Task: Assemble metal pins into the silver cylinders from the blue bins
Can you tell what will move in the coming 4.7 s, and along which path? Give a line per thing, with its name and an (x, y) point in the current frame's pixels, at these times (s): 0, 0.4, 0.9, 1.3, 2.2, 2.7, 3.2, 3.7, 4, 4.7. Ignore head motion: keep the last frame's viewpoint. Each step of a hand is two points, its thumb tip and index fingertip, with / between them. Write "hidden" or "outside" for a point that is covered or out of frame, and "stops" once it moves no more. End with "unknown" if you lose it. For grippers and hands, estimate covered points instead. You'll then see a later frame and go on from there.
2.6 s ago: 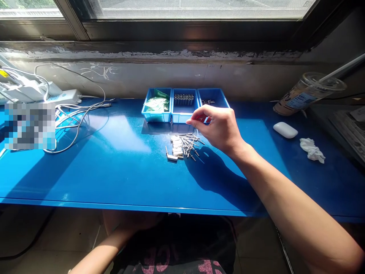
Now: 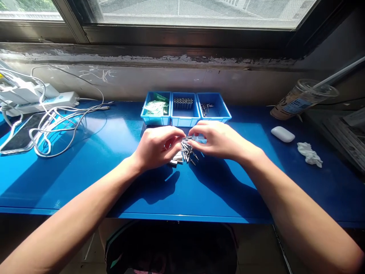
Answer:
thin metal pin: hidden hidden hidden hidden (186, 133) (183, 133) stops
left hand: (180, 139)/(184, 140) (181, 140)/(184, 140) (182, 141)/(185, 141) (182, 142)/(186, 141) (183, 141)/(186, 139) (182, 135)/(177, 141) (180, 133)/(175, 141) (174, 133)/(174, 138) stops
right hand: (189, 141)/(190, 138) (188, 143)/(187, 141) (190, 140)/(184, 140) (191, 141)/(185, 137) (189, 134)/(185, 130) (187, 136)/(183, 133) (186, 136)/(183, 134) (184, 134)/(181, 133) (184, 135)/(180, 137) (185, 137)/(184, 137)

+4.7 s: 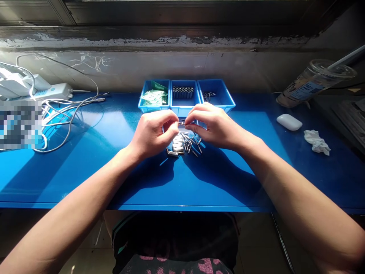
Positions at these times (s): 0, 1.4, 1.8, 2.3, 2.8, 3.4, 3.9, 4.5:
thin metal pin: (181, 123) (186, 124) (186, 121) (186, 121) (185, 122) (192, 112) (212, 89) hidden
left hand: (176, 124)/(177, 129) (181, 129)/(179, 130) (180, 126)/(178, 126) (179, 125)/(177, 125) (179, 125)/(177, 125) (179, 127)/(180, 126) (181, 129)/(183, 130) (181, 130)/(183, 131)
right hand: (186, 127)/(185, 127) (192, 121)/(193, 123) (190, 122)/(194, 122) (189, 123)/(188, 119) (189, 123)/(188, 125) (195, 112)/(199, 115) (217, 94)/(212, 93) (215, 100)/(210, 102)

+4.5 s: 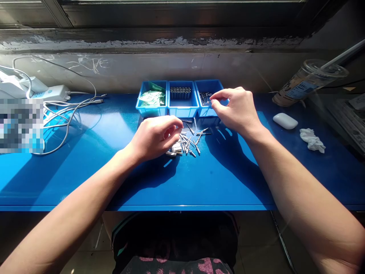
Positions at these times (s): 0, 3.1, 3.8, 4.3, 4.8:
right hand: (212, 100)/(208, 102) (208, 103)/(205, 103) (187, 125)/(183, 125) (177, 137)/(171, 133) (183, 130)/(174, 129)

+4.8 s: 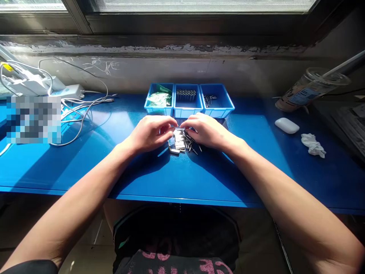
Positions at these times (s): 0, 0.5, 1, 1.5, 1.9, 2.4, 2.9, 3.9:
thin metal pin: hidden hidden hidden hidden hidden (231, 84) (226, 95) hidden
right hand: (187, 129)/(179, 128) (188, 130)/(181, 128) (189, 126)/(182, 127) (191, 125)/(183, 124) (194, 115)/(184, 115) (236, 75)/(237, 83) (223, 90)/(222, 96) (179, 135)/(179, 132)

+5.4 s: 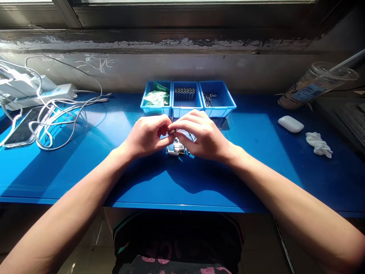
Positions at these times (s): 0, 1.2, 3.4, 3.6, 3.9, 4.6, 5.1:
small silver cylinder: (172, 132) (175, 127) (179, 121) (185, 117) (197, 100) hidden hidden
right hand: (176, 134)/(169, 131) (178, 128)/(181, 129) (183, 123)/(181, 122) (189, 118)/(183, 116) (201, 101)/(196, 98) (187, 87)/(183, 88) (181, 95)/(176, 99)

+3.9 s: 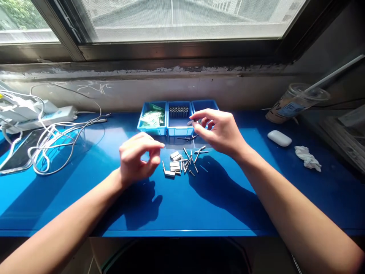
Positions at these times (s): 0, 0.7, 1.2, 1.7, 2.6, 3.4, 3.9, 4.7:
thin metal pin: hidden hidden hidden hidden hidden (184, 148) (177, 145) (228, 122)
left hand: (164, 148)/(168, 148) (172, 155)/(177, 153) (173, 155)/(178, 154) (173, 155)/(177, 154) (173, 154)/(175, 151) (173, 154)/(175, 152) (176, 153)/(174, 151) (176, 155)/(173, 153)
right hand: (194, 124)/(189, 121) (181, 107)/(178, 107) (176, 114)/(172, 117) (177, 113)/(172, 112) (189, 162)/(192, 161) (190, 149)/(190, 152) (182, 144)/(181, 145) (223, 127)/(222, 122)

